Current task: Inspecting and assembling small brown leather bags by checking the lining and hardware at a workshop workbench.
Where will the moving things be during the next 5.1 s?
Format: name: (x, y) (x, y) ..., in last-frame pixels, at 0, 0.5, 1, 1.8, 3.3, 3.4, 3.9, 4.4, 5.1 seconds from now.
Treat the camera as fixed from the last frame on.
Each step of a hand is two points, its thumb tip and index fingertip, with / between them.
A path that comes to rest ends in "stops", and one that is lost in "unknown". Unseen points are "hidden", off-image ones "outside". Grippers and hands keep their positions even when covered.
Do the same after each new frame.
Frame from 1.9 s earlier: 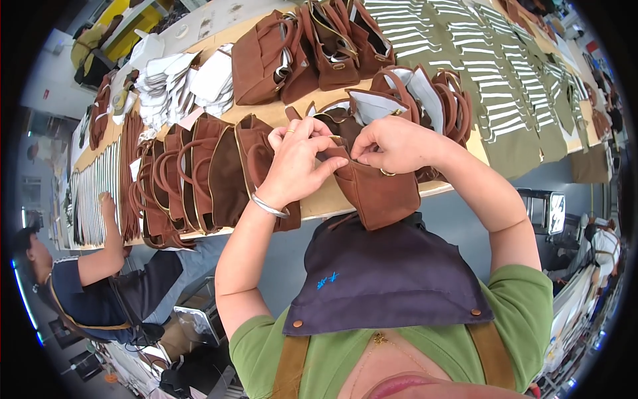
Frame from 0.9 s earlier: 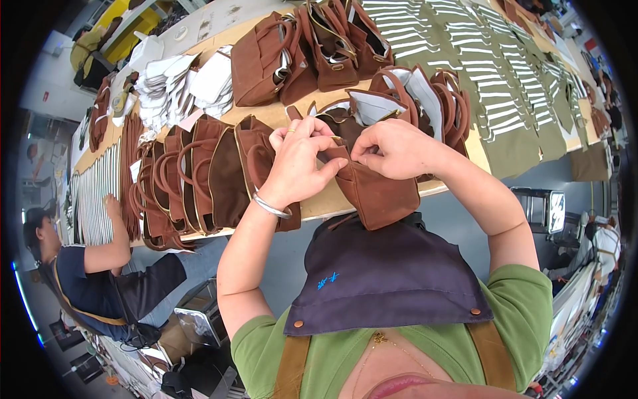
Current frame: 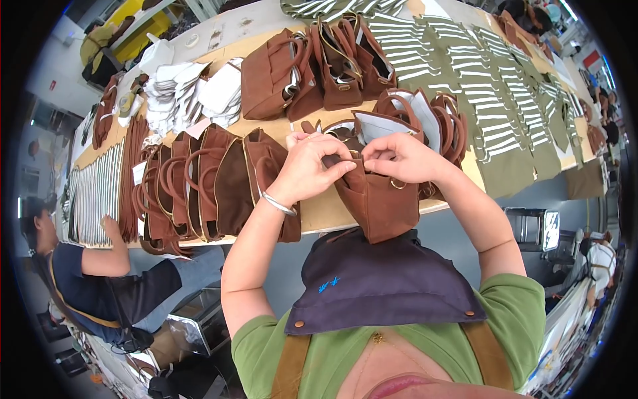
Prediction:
small brown leather bag: (373, 183) (373, 182) (374, 183) (375, 183) (376, 179) (376, 178) (359, 180) stops
left hand: (352, 166)/(345, 164) (354, 162)/(345, 161) (354, 164)/(344, 164) (353, 165)/(343, 165) (355, 172)/(354, 165) (355, 171)/(353, 165) (337, 173)/(335, 169) (345, 184)/(344, 177) (348, 181)/(350, 179)
right hand: (367, 169)/(365, 168) (368, 162)/(363, 160) (368, 164)/(363, 162) (365, 164)/(363, 164) (365, 188)/(371, 185) (365, 186)/(371, 184) (391, 190)/(385, 167) (385, 186)/(386, 176) (370, 170)/(369, 169)

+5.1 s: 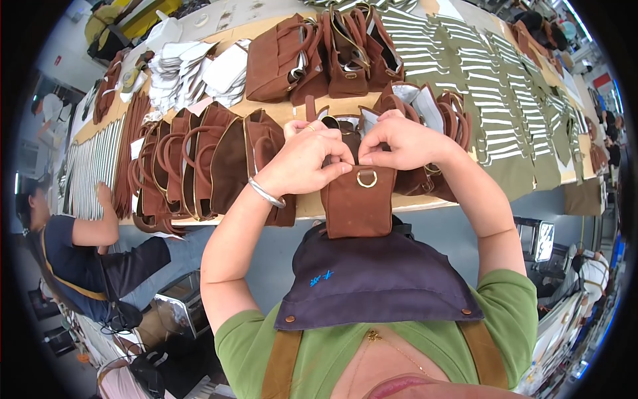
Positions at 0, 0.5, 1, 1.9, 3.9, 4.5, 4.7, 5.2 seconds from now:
small brown leather bag: (357, 176) (356, 181) (354, 162) (300, 92) (342, 159) (341, 154) (345, 152) (346, 153)
left hand: (343, 173)/(345, 171) (344, 180)/(345, 179) (317, 134)/(302, 112) (316, 177)/(277, 150) (341, 188)/(336, 176) (348, 184)/(347, 184) (348, 185)/(346, 183) (354, 188)/(352, 184)
right hand: (366, 163)/(365, 162) (365, 182)/(365, 179) (387, 113)/(388, 89) (374, 69)/(322, 49) (353, 151)/(350, 147) (370, 166)/(355, 164) (376, 174)/(365, 170) (375, 176)/(362, 171)

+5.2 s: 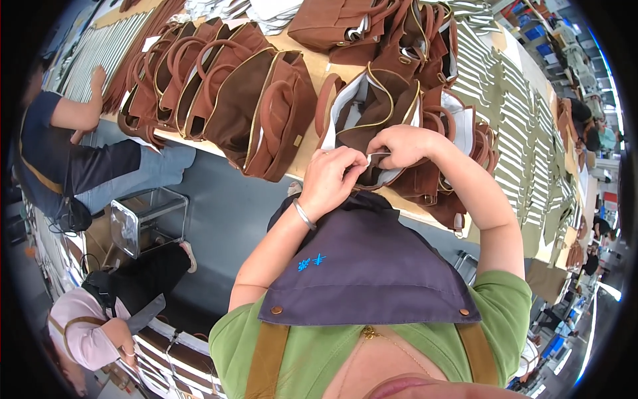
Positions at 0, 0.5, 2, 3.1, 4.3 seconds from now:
small brown leather bag: (367, 132) (366, 133) (348, 151) (344, 153) (345, 156)
left hand: (361, 169)/(361, 164) (370, 193)/(373, 185) (352, 152)/(348, 147) (355, 154)/(345, 150) (355, 155)/(345, 154)
right hand: (384, 166)/(373, 156) (384, 156)/(380, 148) (370, 134)/(358, 128) (377, 135)/(369, 135) (373, 137)/(368, 142)

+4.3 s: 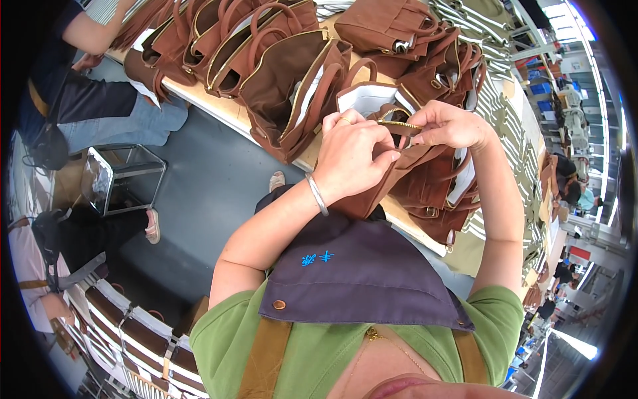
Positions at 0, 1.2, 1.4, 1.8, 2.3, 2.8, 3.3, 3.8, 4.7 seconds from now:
small brown leather bag: (383, 155) (381, 153) (380, 152) (373, 149) (368, 147) (371, 147) (371, 148) (371, 150) (375, 144)
left hand: (393, 156)/(384, 153) (386, 158)/(385, 146) (388, 157)/(384, 150) (381, 133)/(380, 125) (387, 126)/(385, 120) (390, 122)/(389, 117) (389, 122)/(389, 118) (390, 127)/(392, 122) (399, 156)/(392, 147)
right hand: (414, 145)/(406, 148) (407, 152)/(403, 150) (406, 152)/(402, 149) (399, 150)/(397, 137) (405, 136)/(412, 124) (406, 134)/(411, 129) (403, 132)/(410, 128) (403, 133)/(407, 111) (414, 137)/(419, 109)

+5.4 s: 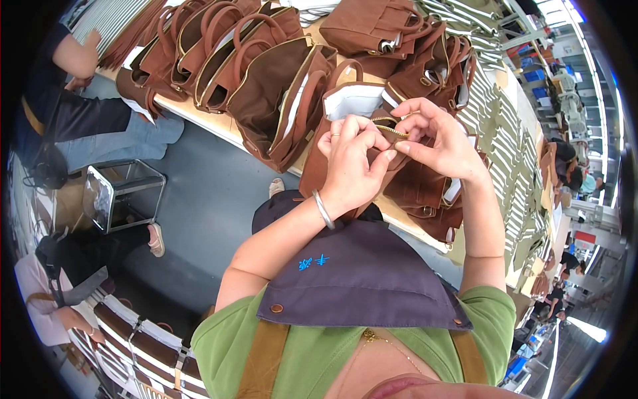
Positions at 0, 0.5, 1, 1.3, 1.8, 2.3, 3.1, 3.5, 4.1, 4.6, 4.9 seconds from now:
small brown leather bag: (363, 150) (363, 155) (375, 153) (375, 157) (386, 153) (383, 147) (385, 142) stops
left hand: (392, 157)/(383, 152) (337, 134)/(347, 121) (354, 135)/(362, 125) (371, 151)/(381, 142) (362, 151)/(365, 139) (371, 144)/(375, 131) (351, 148)/(355, 131) (357, 151)/(356, 140) (357, 155)/(354, 142) stops
right hand: (401, 146)/(397, 116) (393, 162)/(386, 128) (413, 156)/(402, 125) (414, 167)/(403, 139) (425, 158)/(418, 137) (410, 122)/(414, 124) (378, 143)/(369, 136) (381, 149)/(371, 145) (387, 156)/(373, 153) stops

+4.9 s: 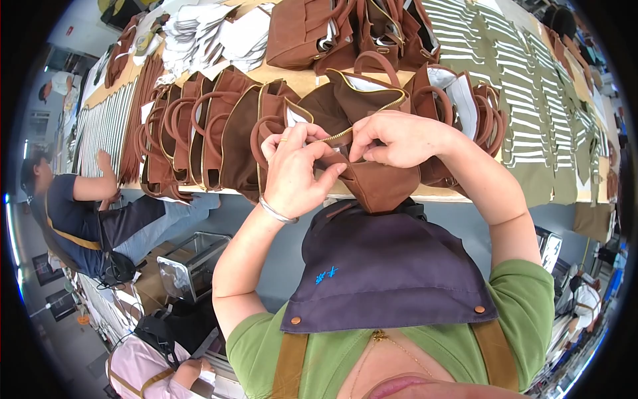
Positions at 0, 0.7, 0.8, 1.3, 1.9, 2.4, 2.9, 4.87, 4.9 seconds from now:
left hand: (339, 172)/(332, 161) (340, 170)/(333, 160) (341, 170)/(334, 161) (335, 157)/(328, 151) (348, 151)/(338, 148) (351, 156)/(341, 152) (354, 155)/(341, 150) (342, 154)/(338, 147) (341, 155)/(338, 148)
right hand: (371, 157)/(357, 161) (360, 174)/(361, 162) (360, 174)/(362, 162) (367, 142)/(370, 125) (371, 144)/(369, 131) (374, 146)/(370, 132) (376, 146)/(370, 133) (371, 163)/(370, 141) (369, 168)/(368, 145)

